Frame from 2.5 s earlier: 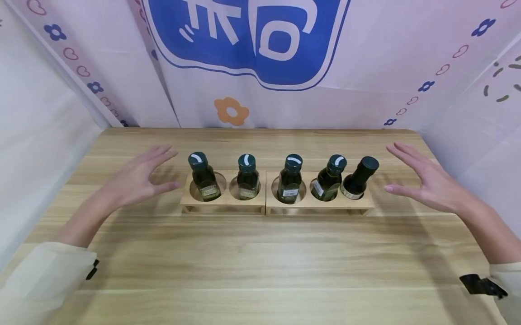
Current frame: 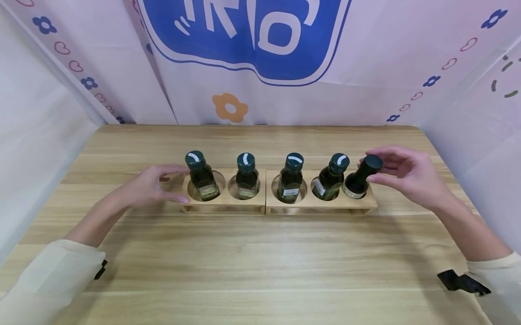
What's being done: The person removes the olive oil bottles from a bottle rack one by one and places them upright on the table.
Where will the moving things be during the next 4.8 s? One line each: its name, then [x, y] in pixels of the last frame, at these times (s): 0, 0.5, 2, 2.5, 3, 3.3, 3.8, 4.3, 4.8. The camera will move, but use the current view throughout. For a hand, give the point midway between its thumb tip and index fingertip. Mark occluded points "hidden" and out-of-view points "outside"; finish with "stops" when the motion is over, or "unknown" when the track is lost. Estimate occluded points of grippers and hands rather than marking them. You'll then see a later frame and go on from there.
round dark bottle with pale label: [361, 177] [361, 177] [362, 177] [364, 175] [368, 172] [372, 168] [376, 157] [377, 142] [370, 135]
right hand: [359, 169] [353, 169] [355, 165] [358, 162] [365, 158] [369, 152] [376, 140] [376, 125] [367, 118]

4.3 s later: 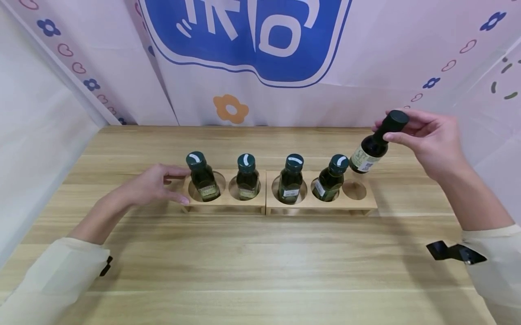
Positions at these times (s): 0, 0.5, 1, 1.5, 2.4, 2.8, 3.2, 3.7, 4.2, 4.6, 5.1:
round dark bottle with pale label: [377, 144] [369, 136] [361, 134] [358, 134] [355, 139] stops
right hand: [375, 127] [367, 119] [358, 116] [352, 118] [349, 123] [349, 125] [347, 127] [347, 127] [347, 127] [351, 124] [363, 118]

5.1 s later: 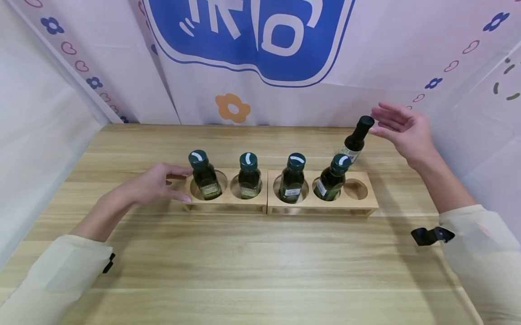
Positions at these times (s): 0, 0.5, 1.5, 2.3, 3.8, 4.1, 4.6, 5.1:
right hand: [365, 118] [366, 118] [352, 136] [330, 162] [323, 174] stops

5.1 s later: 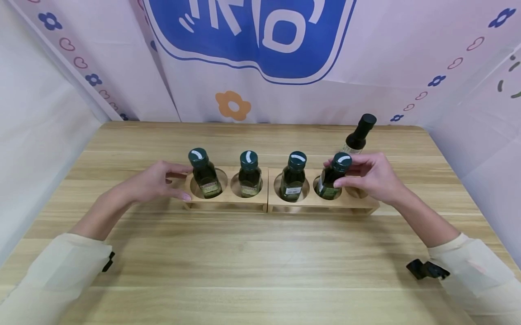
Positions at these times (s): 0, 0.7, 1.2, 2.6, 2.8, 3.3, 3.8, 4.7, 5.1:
square green olive oil bottle: [333, 177] [333, 177] [336, 175] [343, 163] [344, 160] [345, 157] [345, 152] [342, 142] [338, 138]
right hand: [324, 174] [325, 174] [327, 171] [336, 154] [337, 151] [339, 146] [340, 142] [335, 132] [331, 128]

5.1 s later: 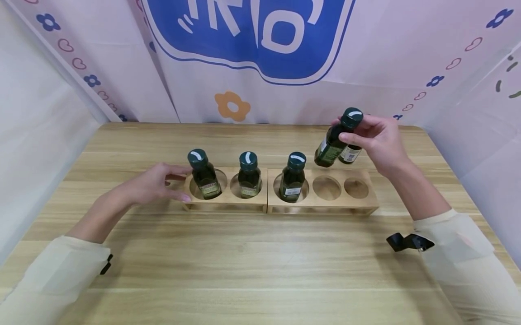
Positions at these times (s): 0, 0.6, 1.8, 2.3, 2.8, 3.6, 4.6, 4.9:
square green olive oil bottle: [337, 138] [331, 137] [328, 137] [325, 140] [320, 140] stops
right hand: [330, 128] [322, 127] [318, 128] [314, 130] [311, 129] [309, 129] [321, 125] [325, 125]

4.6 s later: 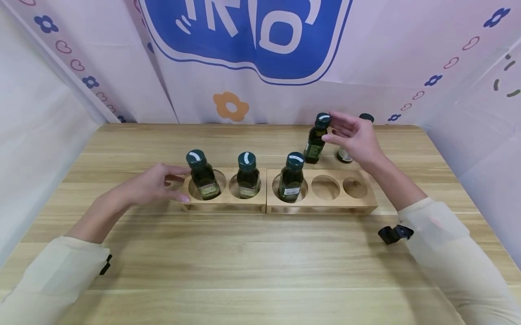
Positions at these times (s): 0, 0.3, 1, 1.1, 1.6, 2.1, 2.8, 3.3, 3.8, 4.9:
right hand: [319, 125] [323, 125] [318, 141] [316, 146] [305, 159] [294, 169] [282, 174] stops

